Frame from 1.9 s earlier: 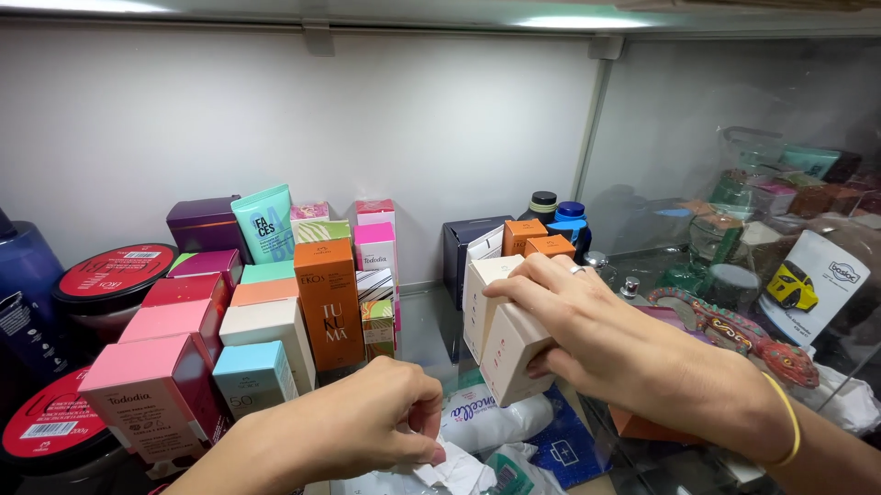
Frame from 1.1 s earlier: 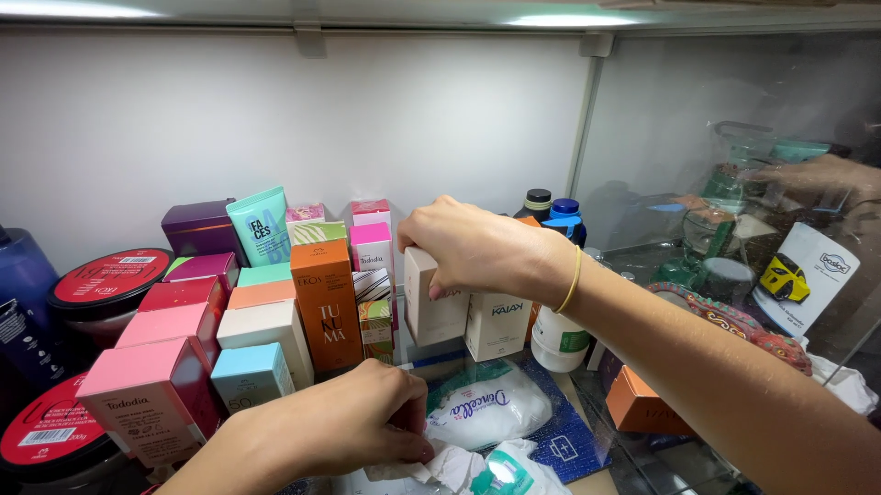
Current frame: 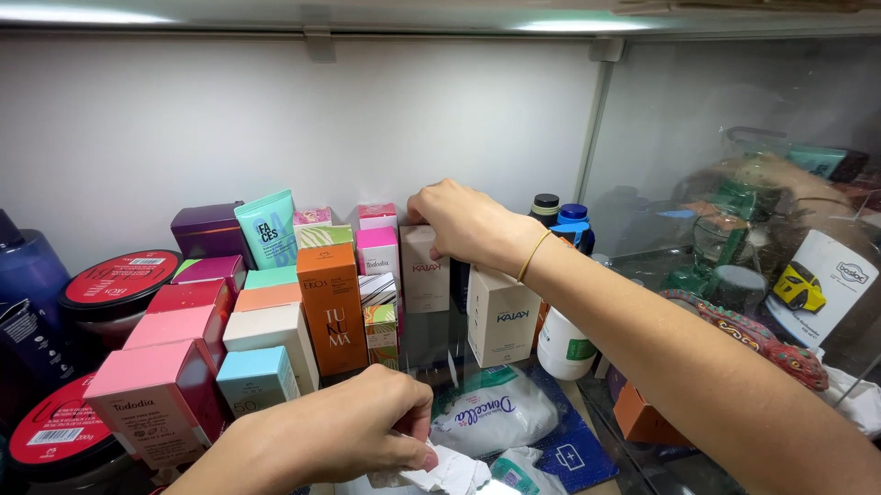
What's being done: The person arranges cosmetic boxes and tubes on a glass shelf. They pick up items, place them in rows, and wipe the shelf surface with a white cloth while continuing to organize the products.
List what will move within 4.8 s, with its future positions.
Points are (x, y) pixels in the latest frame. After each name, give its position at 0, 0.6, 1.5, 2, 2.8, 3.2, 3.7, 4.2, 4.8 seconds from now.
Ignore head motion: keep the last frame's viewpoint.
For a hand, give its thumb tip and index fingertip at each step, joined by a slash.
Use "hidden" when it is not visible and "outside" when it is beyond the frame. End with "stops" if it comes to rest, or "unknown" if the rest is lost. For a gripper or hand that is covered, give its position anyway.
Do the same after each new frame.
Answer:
pale pink Kaiak box: (424, 268) (421, 233) stops
cream Kaiak box: (502, 318) (502, 320) (429, 305) (428, 300) (427, 272) stops
white cosmetic tube: (474, 313) (474, 313) (474, 313) (474, 313) (481, 318) (439, 345) stops
white jar with green label: (566, 344) (566, 344) (566, 344) (566, 344) (566, 344) (566, 344) (553, 342) (466, 331) (440, 292)
left hand: (433, 466)/(407, 453) (425, 463)/(409, 451) (424, 467)/(406, 453) (422, 464)/(411, 452) (427, 465)/(410, 453) (425, 465)/(406, 456) (429, 470)/(406, 457) (434, 469)/(426, 426) (434, 470)/(418, 446)
right hand: (443, 258)/(421, 228) (484, 320)/(465, 251) (435, 289)/(441, 261) (445, 240)/(430, 254) (497, 260)/(493, 273) (455, 302)/(445, 274) (577, 351)/(558, 320) (507, 307)/(464, 311) (489, 272)/(478, 253)

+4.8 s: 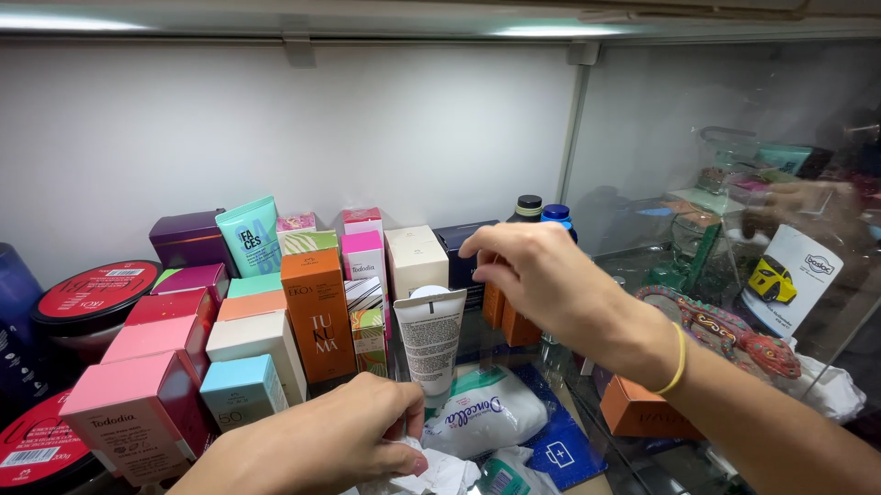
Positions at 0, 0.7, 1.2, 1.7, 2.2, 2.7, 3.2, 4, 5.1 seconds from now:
orange Castanha box: (520, 325) (536, 315) (371, 358) (312, 360) (318, 355) (313, 303) stops
orange Castanha box: (494, 305) (494, 305) (494, 305) (494, 305) (494, 305) (494, 305) (497, 298) (311, 414) (343, 380)
crumpled white cloth: (438, 472) (429, 475) (439, 469) (437, 463) (438, 463) (439, 461) (438, 459) hidden (474, 422)
left hand: (425, 469)/(409, 447) (405, 473)/(380, 461) (408, 463)/(404, 464) (403, 452)/(403, 469) (404, 446)/(401, 464) (403, 450)/(400, 471) (393, 452)/(400, 471) (406, 475)/(405, 475) (416, 403)/(436, 388)
right hand: (474, 272)/(462, 254) (550, 312)/(518, 275) (363, 349)/(320, 319) (288, 326)/(286, 318) (297, 324)/(279, 307) (544, 280)/(490, 229) (517, 297)/(491, 263) (357, 377)/(271, 379) outside/(445, 472)

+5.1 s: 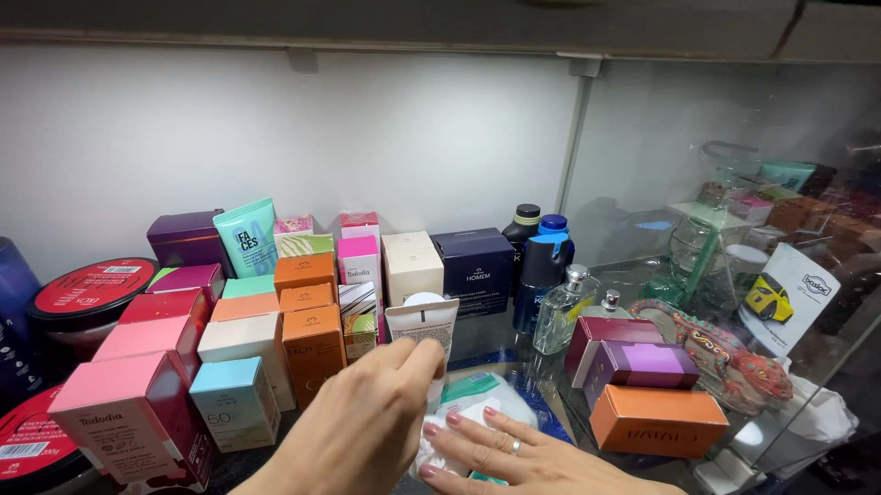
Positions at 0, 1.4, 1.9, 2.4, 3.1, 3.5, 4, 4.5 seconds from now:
navy Homem box: (474, 271) (470, 203) (425, 252) (410, 215) stops
crumpled white cloth: (461, 425) (468, 431) (473, 432) (531, 389) (503, 365) (478, 296) (466, 302) (517, 407)
left hand: (404, 404)/(424, 389) (494, 185)/(453, 177) (413, 192)/(398, 170) (534, 382)/(492, 358) outside/(448, 482) outside/(450, 493) (508, 491)/(457, 482) (494, 475)/(451, 474)
right hand: outside/(430, 473) outside/(443, 461) outside/(449, 457) (520, 463)/(498, 399) (522, 420)/(502, 406) (488, 329)/(483, 335) (494, 336)/(462, 329) (556, 485)/(490, 447)

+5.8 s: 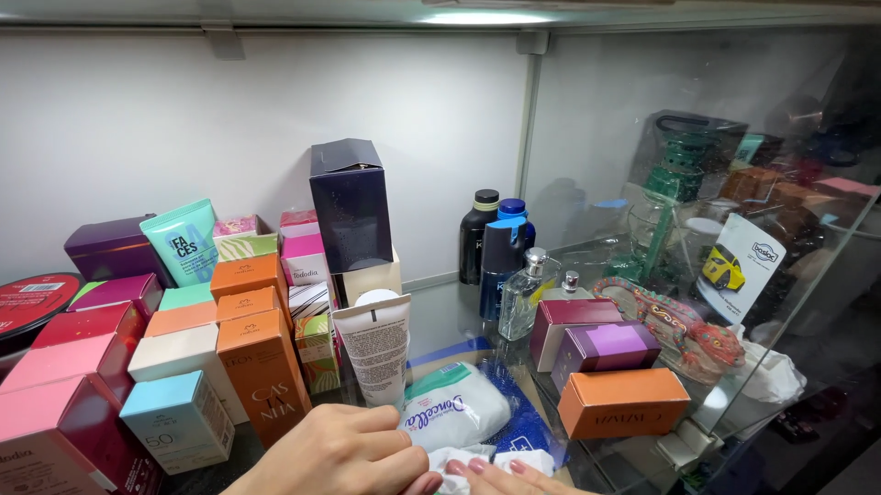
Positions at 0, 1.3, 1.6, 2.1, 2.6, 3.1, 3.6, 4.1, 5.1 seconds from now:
crumpled white cloth: hidden (410, 287) (397, 202) (395, 158) (402, 122) (417, 269) (408, 274) (422, 375) (465, 463)
left hand: (441, 478)/(399, 480) (443, 481)/(397, 490) (442, 481)/(398, 492) (444, 482)/(396, 489) (443, 481)/(395, 491) (444, 483)/(394, 494) (443, 479)/(390, 491) (443, 484)/(389, 492) outside

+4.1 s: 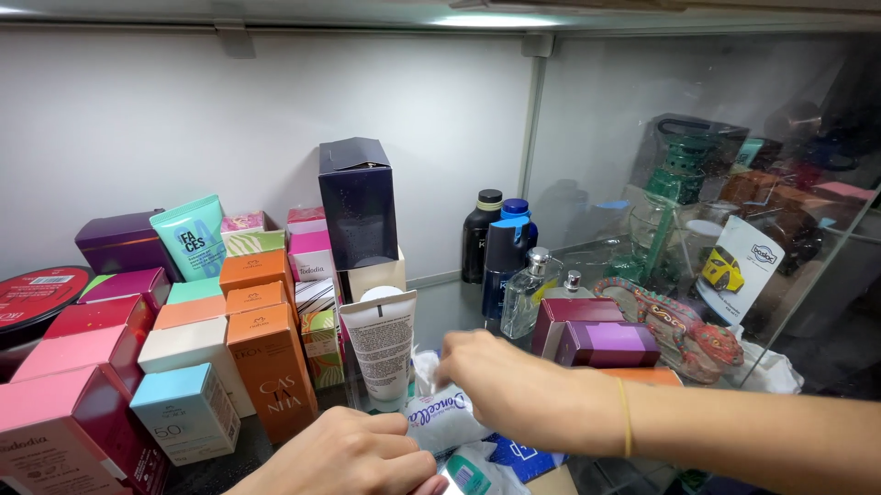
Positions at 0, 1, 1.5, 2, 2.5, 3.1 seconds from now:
navy Homem box: (358, 205) (358, 205) (359, 203) (406, 226) (426, 280) (437, 298)
crumpled white cloth: (428, 371) (472, 457) stops
left hand: (451, 476)/(397, 485) outside/(415, 493) (442, 493)/(406, 487) outside/(416, 486) (448, 494)/(402, 490) (446, 493)/(402, 491)
right hand: (498, 390)/(451, 400) (307, 216)/(344, 114) (351, 214)/(341, 138) (384, 230)/(411, 171) (406, 274)/(439, 224) (475, 319)/(443, 259)

